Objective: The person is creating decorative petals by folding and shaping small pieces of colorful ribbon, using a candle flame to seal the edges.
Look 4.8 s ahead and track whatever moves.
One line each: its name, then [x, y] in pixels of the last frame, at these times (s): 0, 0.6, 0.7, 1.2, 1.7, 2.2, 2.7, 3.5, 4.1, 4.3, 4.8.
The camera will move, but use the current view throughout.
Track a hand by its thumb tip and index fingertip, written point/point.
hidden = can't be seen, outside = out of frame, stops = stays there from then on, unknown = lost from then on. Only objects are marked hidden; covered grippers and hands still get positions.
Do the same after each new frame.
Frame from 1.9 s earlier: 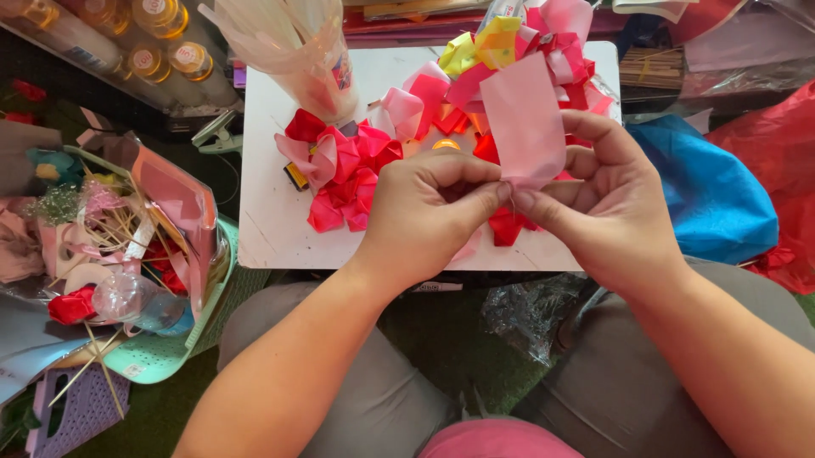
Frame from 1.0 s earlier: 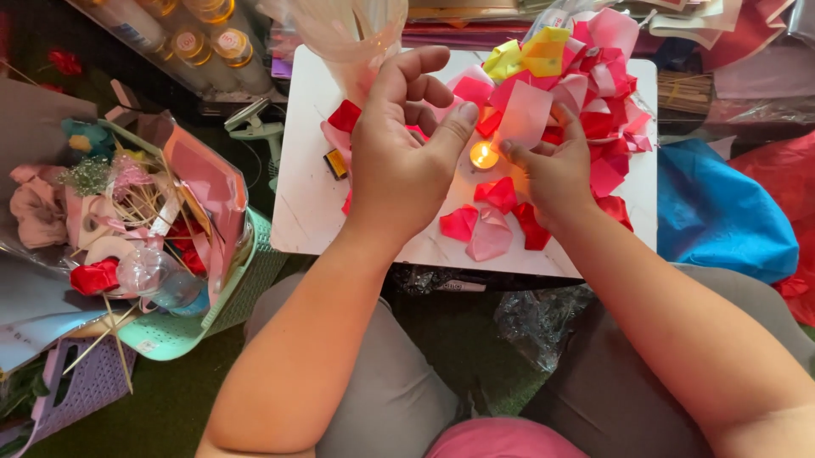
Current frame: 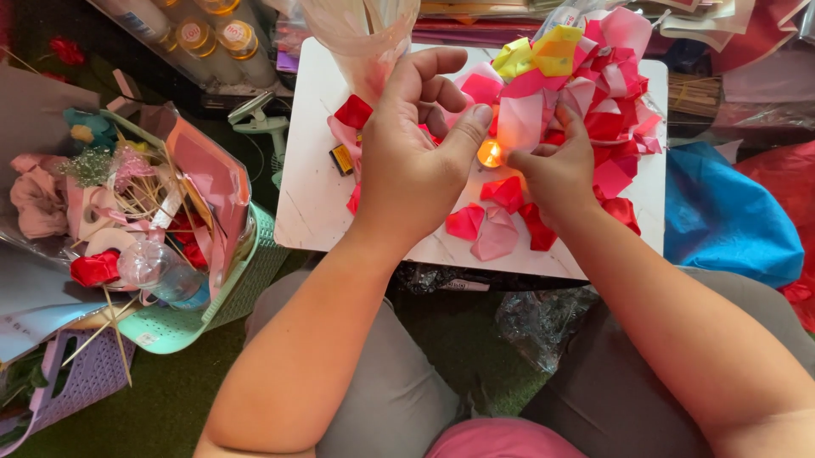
light pink ribbon piece: [520, 122] [620, 119] [636, 121] [628, 181] [608, 209] [623, 210] [638, 219] [614, 205] [526, 165] [513, 165] [509, 171]
left hand: [482, 114]/[465, 69] [573, 159]/[560, 171] [570, 128]/[558, 171] [584, 164]/[585, 162] [593, 185]/[598, 176] [596, 188]/[598, 169] [591, 185]/[607, 177] [575, 178]/[580, 152] [518, 129]/[511, 78] [506, 130]/[501, 76] [499, 138]/[493, 83]
right hand: [504, 156]/[559, 105] [575, 178]/[649, 70] [576, 187]/[651, 74] [656, 138]/[610, 110] [593, 191]/[600, 112] [603, 194]/[616, 104] [621, 195]/[621, 92] [591, 176]/[609, 97] [522, 140]/[556, 93] [514, 138]/[547, 92] [515, 148]/[543, 94]

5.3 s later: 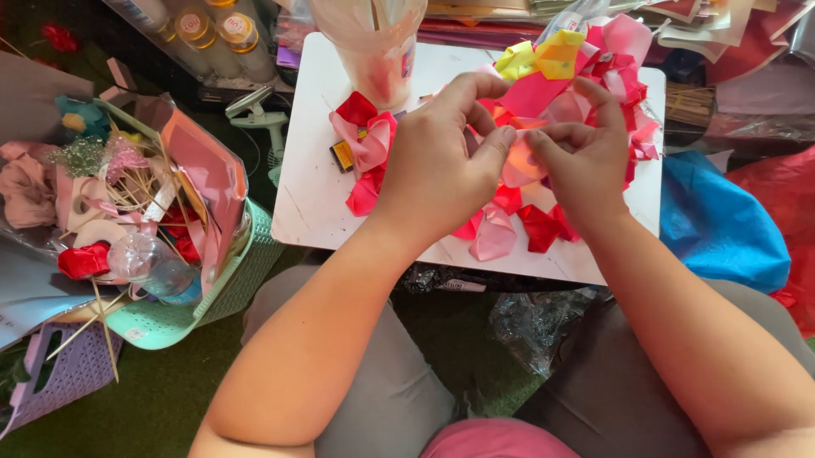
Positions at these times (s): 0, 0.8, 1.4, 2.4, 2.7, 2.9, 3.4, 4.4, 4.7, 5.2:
light pink ribbon piece: [522, 160] [653, 211] [599, 182] stops
red ribbon piece: hidden hidden hidden [598, 139] [590, 139] [628, 128] [632, 148] [615, 128] [626, 125] [615, 133]
left hand: [509, 134]/[509, 96] [599, 179]/[582, 187] [535, 110]/[528, 80] [529, 116]/[524, 98] [539, 124]/[533, 108] [542, 125]/[538, 104] [594, 164]/[585, 159] [530, 175]/[590, 129] [572, 159]/[588, 166] [564, 180]/[564, 160]
right hand: [527, 134]/[570, 84] [608, 180]/[666, 104] [520, 184]/[527, 169] [579, 172]/[594, 122] [601, 145]/[606, 143] [641, 116]/[661, 115] [670, 123]/[648, 113] [600, 151]/[594, 116] [605, 154]/[598, 107] [586, 181]/[597, 112]

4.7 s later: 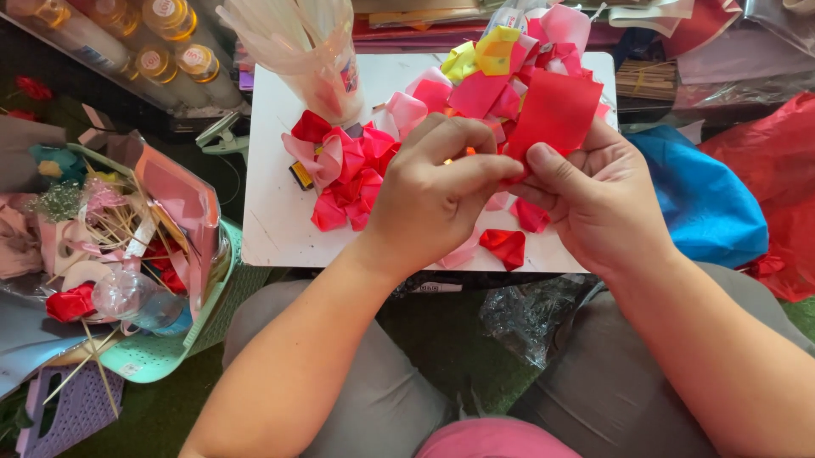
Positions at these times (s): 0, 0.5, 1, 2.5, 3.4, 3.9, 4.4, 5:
red ribbon piece: [553, 121] [545, 130] [510, 130] [472, 118] [528, 106] [543, 136] [543, 183] [532, 198]
left hand: [504, 161]/[519, 166] [505, 181]/[502, 161] [499, 190]/[484, 178] [423, 124]/[414, 94] [526, 156]/[512, 152] [517, 125]/[518, 113] [532, 152]/[544, 143] [521, 180]/[530, 156]
right hand: [539, 152]/[533, 104] [521, 181]/[528, 110] [507, 190]/[527, 93] [466, 151]/[513, 93] [525, 157]/[575, 62] [582, 141]/[580, 82] [548, 160]/[566, 75] [535, 179]/[535, 86]

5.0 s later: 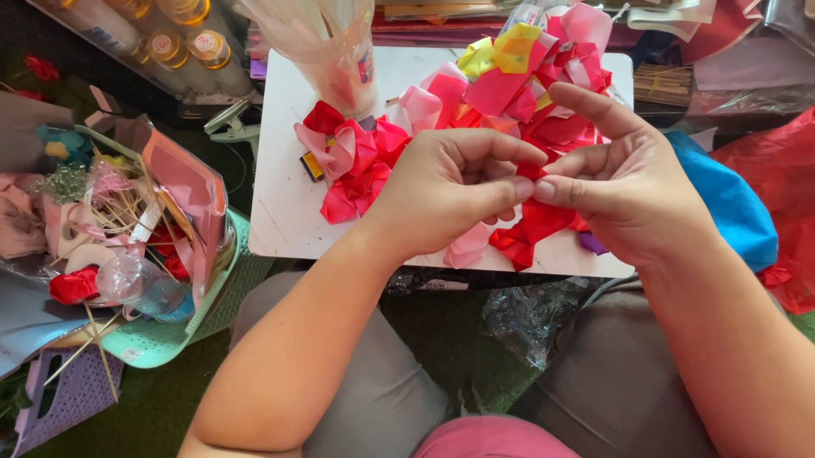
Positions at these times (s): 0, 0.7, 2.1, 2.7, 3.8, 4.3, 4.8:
red ribbon piece: [542, 206] [553, 203] [470, 164] [473, 165] [464, 207] [445, 214] [445, 214]
left hand: [532, 188]/[543, 163] [528, 187]/[546, 178] [448, 125]/[439, 61] [451, 130]/[443, 68] [460, 88]/[453, 104] [464, 107]/[464, 115] [477, 111]/[469, 129]
right hand: [546, 187]/[550, 92] [560, 166]/[555, 84] [479, 141]/[508, 87] [483, 141]/[509, 91] [467, 183]/[484, 144] [599, 139]/[598, 126] [588, 118]/[586, 110]

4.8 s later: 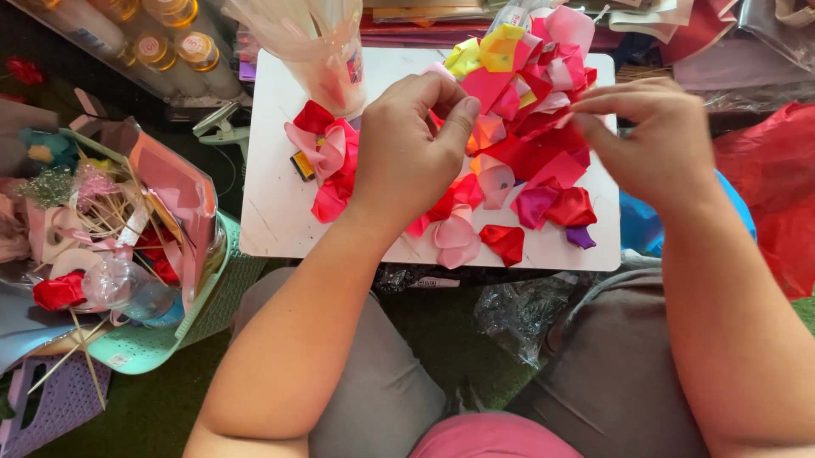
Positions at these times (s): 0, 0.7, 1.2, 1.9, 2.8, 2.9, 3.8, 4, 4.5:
light pink ribbon piece: [564, 121] [567, 177] [555, 158] [549, 119] [580, 97] [582, 98] [552, 131] [511, 144] [492, 146]
left hand: [471, 104]/[463, 123] [562, 181]/[552, 190] [513, 183]/[504, 192] [501, 163]/[502, 166] [508, 162]/[553, 152] [516, 165]/[559, 154] [526, 182]/[518, 148] [503, 194]/[488, 198] [485, 204]/[470, 205]
right hand: [577, 114]/[575, 106] [612, 122]/[601, 118] [631, 105]/[598, 97] [534, 153]/[527, 140] [566, 141]/[563, 138] [571, 141]/[565, 137] [550, 180]/[531, 159] [539, 191]/[515, 162] [492, 207]/[501, 142]

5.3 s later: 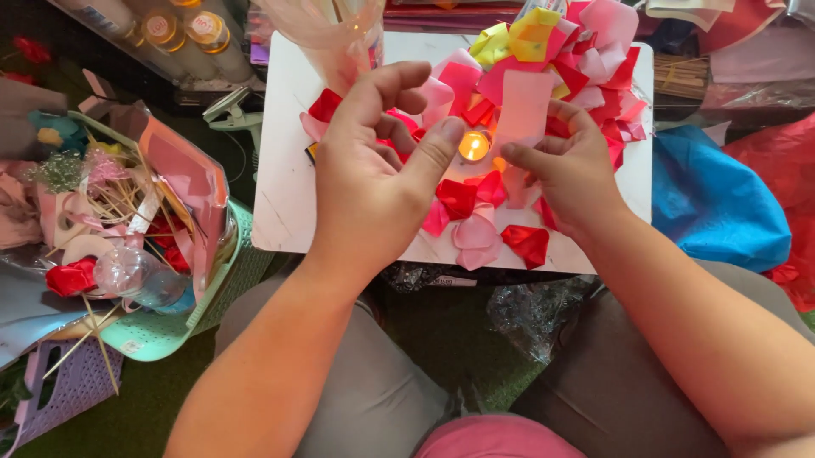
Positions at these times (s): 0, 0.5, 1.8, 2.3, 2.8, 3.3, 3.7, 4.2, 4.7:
light pink ribbon piece: [523, 112] [508, 117] [549, 103] [571, 145] [562, 189] [573, 200] [579, 215] [572, 202] [510, 158]
left hand: [453, 126]/[428, 75] [451, 125]/[427, 69] [526, 156]/[500, 113] [574, 138]/[567, 121] [579, 155]/[581, 147] [590, 171]/[593, 152] [551, 175]/[586, 173] [560, 170]/[565, 159] [498, 111]/[496, 71]
right hand: [503, 144]/[542, 105] [499, 150]/[538, 104] [537, 147]/[580, 72] [553, 196]/[589, 93] [594, 174]/[609, 92] [595, 175]/[617, 83] [601, 181]/[610, 83] [573, 172]/[617, 76] [509, 130]/[549, 74]

